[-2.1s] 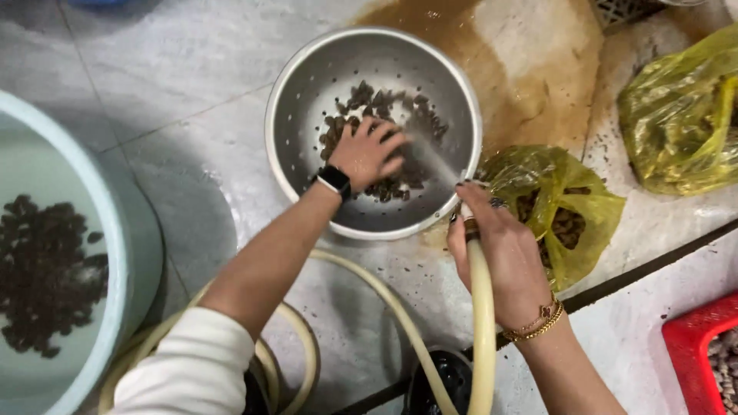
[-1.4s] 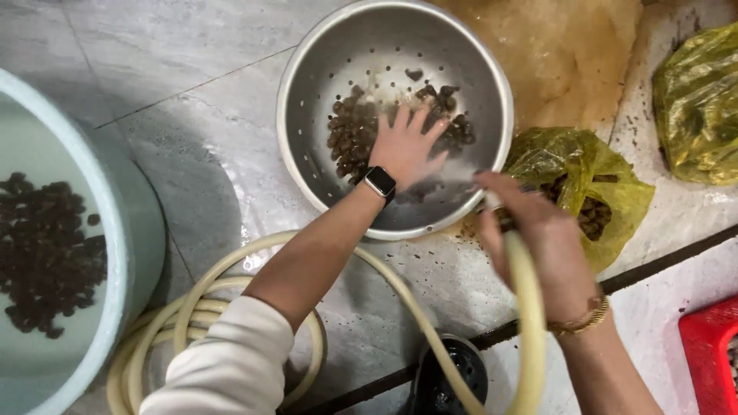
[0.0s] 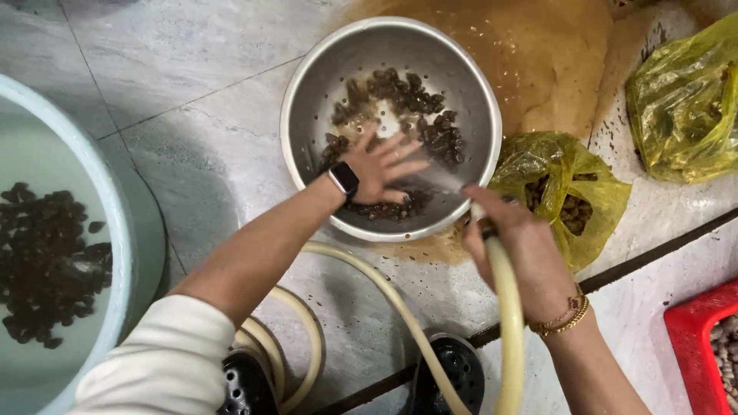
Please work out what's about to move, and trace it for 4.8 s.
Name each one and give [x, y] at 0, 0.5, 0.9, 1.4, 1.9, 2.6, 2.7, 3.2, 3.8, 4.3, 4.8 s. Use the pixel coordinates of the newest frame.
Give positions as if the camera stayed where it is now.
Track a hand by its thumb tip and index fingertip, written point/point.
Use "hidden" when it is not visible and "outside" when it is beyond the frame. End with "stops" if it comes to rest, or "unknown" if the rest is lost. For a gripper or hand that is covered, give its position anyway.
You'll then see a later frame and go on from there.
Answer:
cream rubber water hose: [510, 302] [494, 310] [475, 323] [504, 293] [511, 294] [408, 350] [417, 347] [449, 317] [504, 295] [475, 313] [504, 297]
small batch of dark snails: [392, 133] [392, 147] [394, 136] [387, 142] [387, 137] [390, 132] [399, 127] [397, 136] [385, 150] [389, 154] [370, 160]
left hand: [408, 190]/[420, 153] [377, 156]/[379, 115] [362, 135]/[368, 95] [367, 137]/[371, 96] [369, 138]/[374, 96] [363, 101]/[370, 97] [357, 100]/[364, 98] [346, 93]/[347, 88] [420, 177]/[414, 137] [434, 195]/[435, 136] [403, 150]/[405, 139]
right hand: [471, 222]/[466, 190] [463, 243]/[456, 210] [437, 258]/[431, 242] [465, 210]/[462, 179] [479, 209]/[479, 178] [383, 279]/[376, 235] [386, 265]/[380, 222] [411, 246]/[405, 206] [461, 213]/[460, 184] [439, 239]/[437, 205] [466, 211]/[465, 188]

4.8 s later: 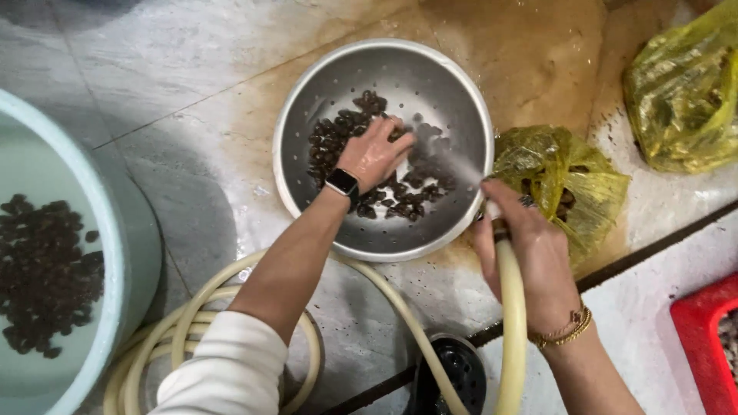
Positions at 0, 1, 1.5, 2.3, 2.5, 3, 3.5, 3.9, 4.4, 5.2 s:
cream rubber water hose: [513, 302] [495, 316] [511, 301] [495, 313] [483, 313] [508, 302] [526, 304] [516, 304] [501, 313] [468, 327]
small batch of dark snails: [375, 159] [385, 139] [385, 147] [370, 166] [364, 161] [382, 162] [381, 156] [358, 165] [357, 171] [383, 143]
left hand: [408, 149]/[410, 138] [410, 187]/[428, 157] [399, 169]/[423, 150] [421, 148]/[415, 137] [411, 130]/[420, 129] [407, 146]/[409, 119] [448, 170]/[452, 132] [438, 139]/[439, 112] [404, 156]/[426, 146] [421, 219]/[439, 187]
right hand: [474, 215]/[474, 191] [457, 244]/[454, 209] [475, 230]/[477, 195] [462, 246]/[460, 208] [452, 249]/[450, 205] [471, 230]/[467, 198] [485, 230]/[477, 198] [490, 223]/[487, 189] [473, 234]/[467, 197] [439, 262]/[439, 224]

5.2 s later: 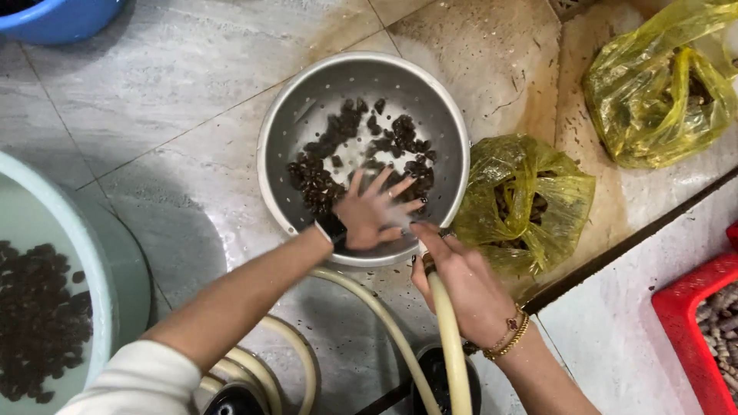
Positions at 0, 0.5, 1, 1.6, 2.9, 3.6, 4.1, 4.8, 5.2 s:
perforated steel colander: [363, 159] [363, 159] [363, 159] [363, 159] [349, 167] [338, 179] stops
cream rubber water hose: [449, 327] [486, 314] [479, 304] [457, 320] [445, 326] [466, 317] [477, 313] [458, 312] [452, 317]
small batch of dark snails: [360, 156] [373, 153] [344, 156] [357, 146] [345, 159] [328, 178] [339, 175] [333, 184] [336, 182]
left hand: [402, 227]/[417, 195] [410, 198]/[420, 172] [400, 211]/[404, 183] [413, 213]/[420, 181] [268, 206]/[258, 159] [406, 193]/[379, 137] [400, 181]/[385, 132] [359, 147]/[370, 148] [355, 160]/[371, 145]
right hand: [416, 266]/[415, 230] [438, 243]/[431, 208] [437, 229]/[428, 198] [423, 255]/[412, 223] [403, 259]/[398, 228] [422, 252]/[413, 219] [437, 251]/[429, 213] [417, 248]/[408, 210] [417, 252]/[406, 213]

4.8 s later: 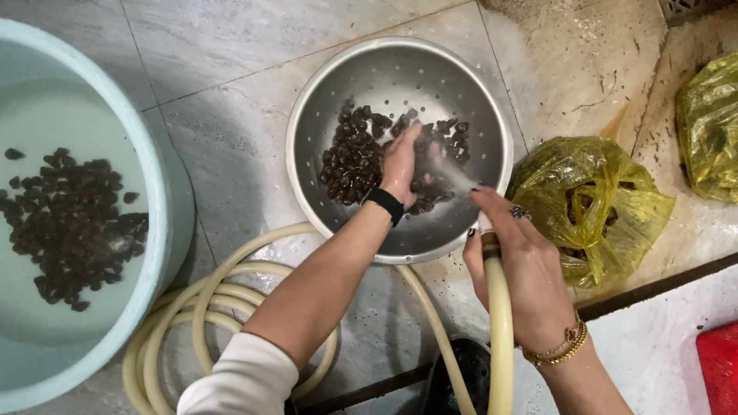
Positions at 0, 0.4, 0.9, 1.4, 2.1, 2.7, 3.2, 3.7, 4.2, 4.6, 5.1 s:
cream rubber water hose: [500, 317] [492, 321] [501, 320] [518, 312] [498, 319] [501, 324] [495, 335] [502, 323] [515, 324] [469, 346] [471, 347]
small batch of dark snails: [383, 159] [386, 157] [384, 156] [378, 154] [385, 153] [383, 166] [404, 155] [401, 150] [386, 154] [411, 146] [420, 144]
left hand: [419, 125]/[428, 128] [412, 137]/[431, 124] [413, 126]/[428, 123] [458, 164]/[455, 122] [445, 194]/[437, 140] [416, 124]/[420, 123] [391, 147]/[397, 113] [422, 195]/[435, 165] [440, 122]/[435, 115] [354, 199]/[357, 125] [405, 128]/[406, 97]
right hand: [468, 243]/[466, 202] [466, 247]/[463, 204] [469, 241]/[466, 202] [499, 231]/[491, 193] [473, 246]/[464, 219] [469, 250]/[467, 206] [464, 253]/[465, 217] [466, 242]/[466, 208] [488, 241]/[487, 204] [447, 272]/[446, 238] [447, 279]/[443, 239]

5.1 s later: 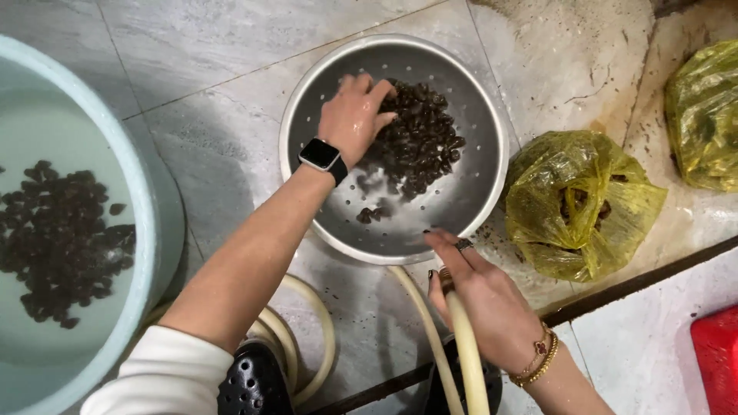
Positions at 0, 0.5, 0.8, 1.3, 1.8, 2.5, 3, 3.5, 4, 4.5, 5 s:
perforated steel colander: [394, 150] [394, 150] [394, 150] [394, 150] [394, 150] [394, 150] [394, 150] [397, 125] [409, 140] [403, 141] [427, 162]
cream rubber water hose: [466, 340] [495, 319] [520, 316] [512, 317] [502, 321] [489, 326] [486, 325] [508, 314] [506, 306] [505, 302] [512, 297]
small batch of dark snails: [406, 138] [402, 143] [394, 145] [384, 139] [390, 135] [398, 141] [390, 148] [388, 120] [374, 89] [380, 91] [382, 119]
left hand: [391, 123]/[390, 91] [417, 149]/[430, 133] [452, 152]/[443, 99] [398, 191]/[385, 144] [404, 175]/[404, 128] [381, 183]/[401, 169] [324, 145]/[330, 111] [325, 172]/[333, 169] [359, 198]/[356, 186] [370, 201]/[362, 191] [384, 219]/[395, 217]
right hand: [439, 272]/[433, 233] [461, 252]/[463, 207] [488, 247]/[486, 201] [479, 246]/[479, 204] [475, 250]/[475, 210] [456, 261]/[449, 229] [456, 262]/[455, 222] [460, 237]/[454, 200] [468, 232]/[455, 197] [476, 227]/[470, 184] [484, 236]/[484, 185]

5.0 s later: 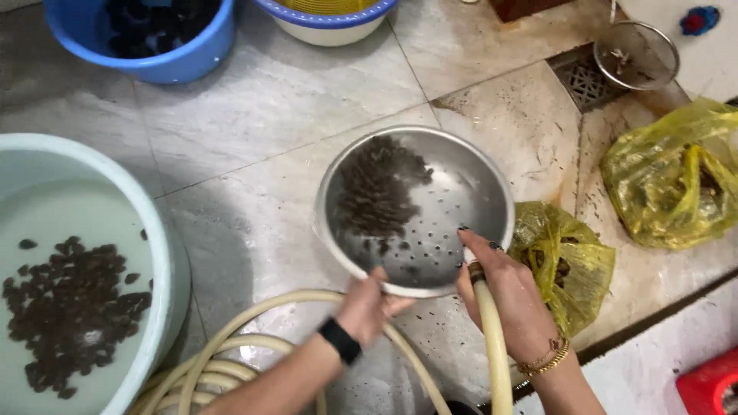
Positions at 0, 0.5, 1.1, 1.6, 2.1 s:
perforated steel colander: [415, 211] [410, 210] [388, 178] [377, 168] [381, 173]
small batch of dark snails: [378, 188] [384, 186] [390, 176] [380, 169] [380, 175]
left hand: [379, 271]/[389, 271] [383, 271]/[389, 266] [380, 249]/[393, 249] [367, 242]/[371, 243] [369, 244]/[374, 243]

